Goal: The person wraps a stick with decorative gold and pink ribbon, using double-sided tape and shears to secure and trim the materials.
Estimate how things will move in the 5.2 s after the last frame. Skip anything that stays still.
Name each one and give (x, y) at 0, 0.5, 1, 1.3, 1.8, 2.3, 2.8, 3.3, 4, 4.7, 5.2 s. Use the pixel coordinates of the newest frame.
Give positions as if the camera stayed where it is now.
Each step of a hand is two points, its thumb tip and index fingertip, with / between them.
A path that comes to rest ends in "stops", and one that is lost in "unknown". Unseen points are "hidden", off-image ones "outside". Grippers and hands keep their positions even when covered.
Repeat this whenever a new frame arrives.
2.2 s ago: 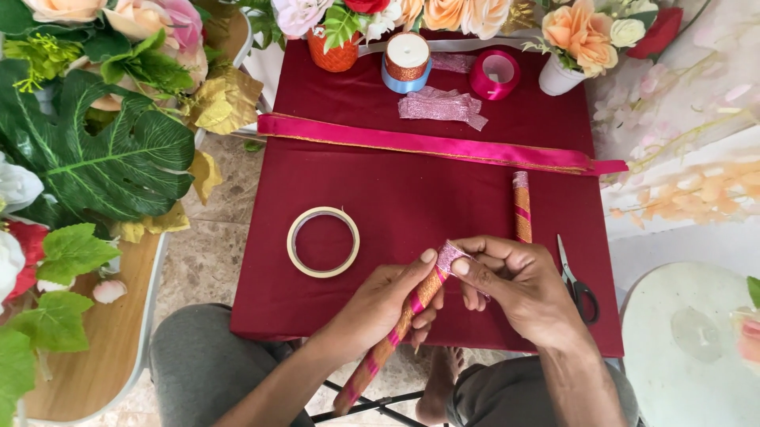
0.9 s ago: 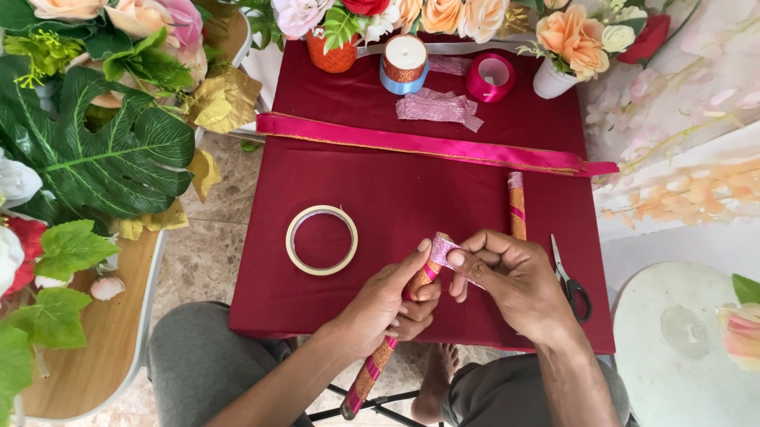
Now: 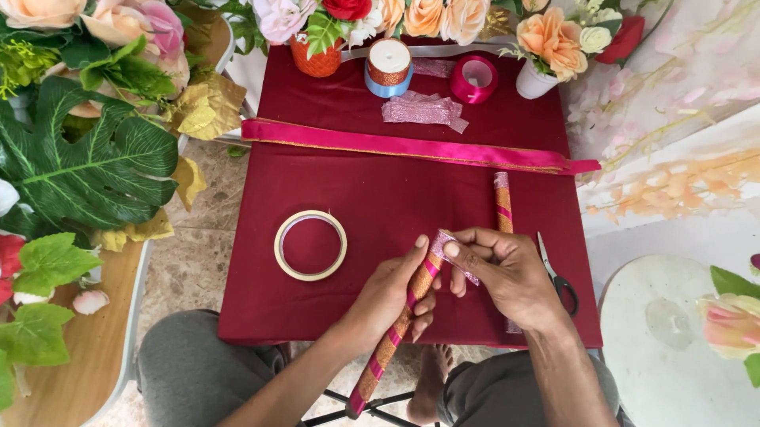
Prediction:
gold and pink ribbon-wrapped stick: (400, 324) (394, 322) (391, 321) (393, 326) (390, 330) (394, 323) (387, 322) (388, 326) (388, 330) (386, 331) (390, 322)
left hand: (424, 235)/(439, 285) (430, 243)/(430, 290) (420, 236)/(420, 288) (423, 238)/(415, 293) (422, 244)/(412, 296) (427, 247)/(430, 293) (418, 239)/(415, 287) (416, 237)/(420, 286) (418, 240)/(415, 294) (418, 245)/(412, 303) (436, 259)/(447, 286)
right hand: (448, 250)/(436, 247) (440, 255)/(431, 255) (448, 251)/(444, 257) (448, 252)/(447, 262) (446, 257)/(427, 226) (442, 255)/(430, 245) (439, 257)/(437, 265) (439, 251)/(438, 260) (440, 253)/(441, 265) (439, 260)/(430, 241) (440, 253)/(446, 254)

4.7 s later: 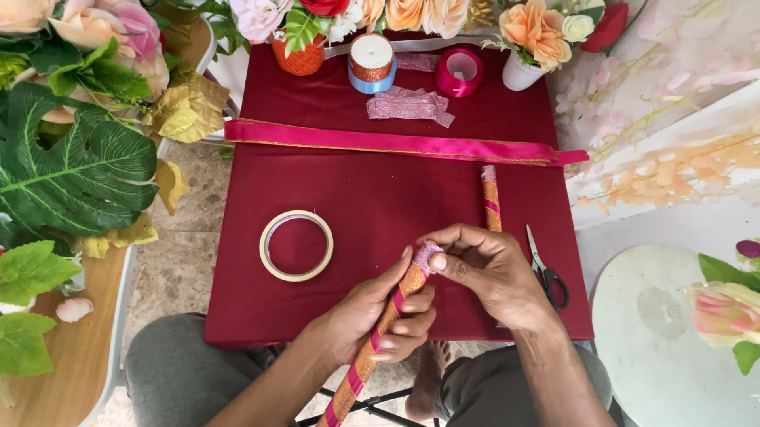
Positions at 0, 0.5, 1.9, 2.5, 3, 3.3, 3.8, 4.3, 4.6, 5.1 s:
gold and pink ribbon-wrapped stick: (379, 338) (383, 328) (408, 337) (405, 335) (403, 335) (396, 334) (396, 337) (392, 345) (394, 347) (356, 270)
pink glitter ribbon strip: (426, 255) (434, 250) (461, 268) (461, 264) (452, 257) (448, 256) (447, 259) (451, 266) (438, 250) (281, 198)
small piece of double-sided tape: hidden hidden (649, 407) (652, 408) (485, 275) (456, 264) hidden hidden hidden hidden
left hand: (409, 249)/(405, 309) (427, 263)/(440, 290) (457, 276)/(447, 307) (453, 282)/(450, 304) (448, 269)/(448, 300) (445, 270)/(437, 302) (445, 272)/(435, 304) (445, 281)/(444, 314) (427, 263)/(440, 295) (283, 215)/(321, 215)
right hand: (430, 263)/(421, 245) (431, 256)/(437, 257) (661, 420)/(653, 415) (674, 421)/(666, 412) (493, 282)/(493, 283) (461, 268)/(460, 273) (456, 269)/(460, 273) (457, 277)/(444, 267) (458, 279)/(446, 254) (432, 343)/(420, 320)

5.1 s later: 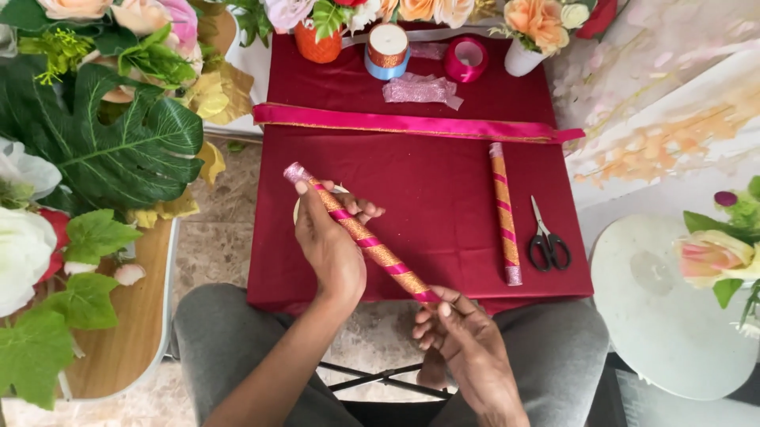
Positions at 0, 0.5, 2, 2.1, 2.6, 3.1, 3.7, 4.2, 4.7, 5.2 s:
gold and pink ribbon-wrapped stick: (368, 242) (397, 354) (393, 286) (392, 286) (392, 282) (376, 285) stops
pink glitter ribbon strip: (294, 173) hidden hidden hidden hidden hidden (318, 353) (318, 352) (314, 352) (312, 354)
pink glitter ribbon strip: hidden hidden (411, 92) (412, 90) (424, 65) (481, 148) (454, 227) (442, 226) stops
left hand: (299, 188)/(335, 189) (426, 232)/(468, 308) (413, 199)/(439, 232) (413, 199)/(439, 232) (414, 197)/(447, 229) (409, 198)/(432, 233) (412, 201)/(431, 234) (412, 203)/(433, 246) stops
right hand: (442, 310)/(428, 291) (507, 291)/(482, 292) (418, 96)/(420, 95) (420, 95)/(421, 90) (428, 68)/(430, 60) (487, 143)/(492, 141) (457, 224)/(455, 214) (441, 222)/(439, 218) (439, 218)/(442, 221) (439, 219)/(445, 211)

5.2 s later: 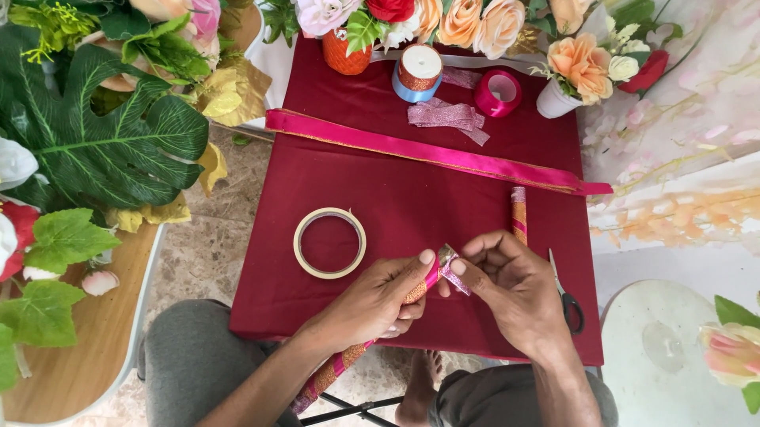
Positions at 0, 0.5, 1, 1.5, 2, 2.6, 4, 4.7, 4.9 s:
gold and pink ribbon-wrapped stick: (374, 327) (380, 327) (378, 318) (394, 300) (401, 310) (399, 323) (378, 328) (384, 340) (383, 339)
pink glitter ribbon strip: (300, 402) (308, 398) hidden hidden hidden (328, 339) (283, 330) (281, 344) (280, 346)
pink glitter ribbon strip: (455, 275) (456, 279) (458, 291) (466, 291) (471, 305) (486, 309) (481, 335) (500, 349) (497, 349)
small piece of double-sided tape: hidden hidden hidden (649, 418) (649, 425) (645, 423) (502, 318) hidden hidden
left hand: (434, 254)/(448, 298) (461, 286)/(428, 309) (453, 286)/(430, 313) (455, 288)/(417, 310) (463, 302)/(438, 330) (483, 312)/(468, 334) (484, 331)/(438, 350) (482, 349)/(445, 355) (480, 347)/(445, 351)
right hand: (455, 268)/(462, 260) (459, 273)/(452, 251) (468, 289)/(463, 258) outside outside/(640, 426) outside (482, 338)/(495, 337) (496, 341)/(487, 339) (490, 341)/(483, 337)

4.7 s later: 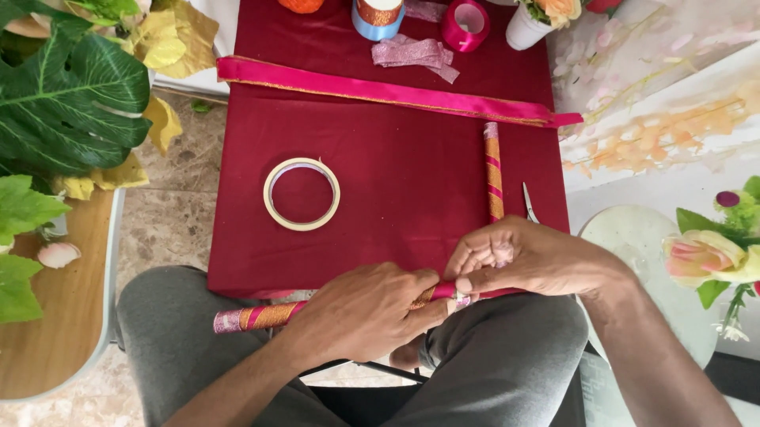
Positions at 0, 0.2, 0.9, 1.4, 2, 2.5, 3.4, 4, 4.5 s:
gold and pink ribbon-wrapped stick: (342, 305) (342, 304) (348, 306) (370, 302) (372, 298) (372, 298) (380, 291) (372, 289) (372, 292)
pink glitter ribbon strip: (227, 321) (227, 324) (242, 341) (324, 392) hidden hidden (340, 370) (333, 369) (337, 375)
pink glitter ribbon strip: (463, 300) (460, 301) (459, 293) (433, 215) (419, 212) (417, 214) (429, 216) (426, 214) (421, 214)
left hand: (445, 302)/(409, 312) (443, 301)/(409, 308) (455, 287)/(419, 304) (414, 222)/(416, 256) (402, 214)/(412, 250) (399, 204)/(407, 255) (403, 209)/(413, 262) (404, 214)/(398, 265) (396, 205)/(392, 261)
right hand: (457, 293)/(450, 292) (452, 294)/(445, 291) (462, 288)/(448, 280) (429, 231)/(421, 237) (425, 218)/(424, 229) (420, 220)/(418, 232) (424, 225)/(407, 220) (417, 224)/(402, 216) (425, 218)/(422, 231)

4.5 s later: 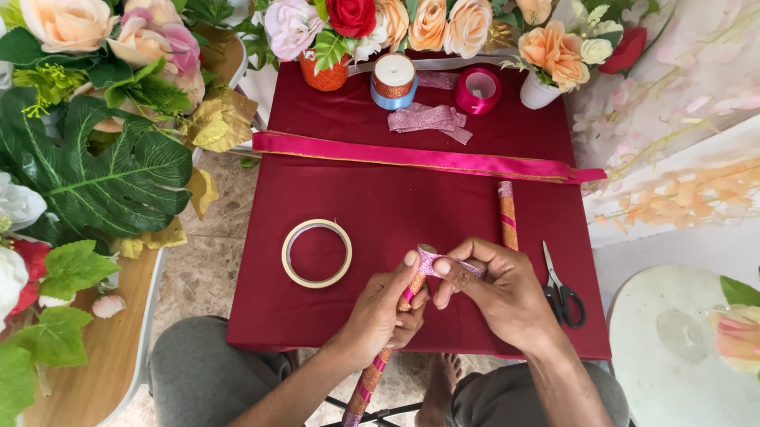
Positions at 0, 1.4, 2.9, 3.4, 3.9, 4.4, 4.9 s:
left hand: (412, 253)/(410, 308) (422, 263)/(419, 307) (418, 256)/(427, 310) (416, 262)/(412, 309) (411, 253)/(407, 307) (410, 253)/(416, 310) (426, 268)/(428, 309)
right hand: (440, 267)/(437, 279) (434, 270)/(422, 256) (441, 271)/(427, 259) (435, 272)/(427, 273) (437, 265)/(438, 278) (435, 274)/(417, 246) (440, 268)/(426, 260)

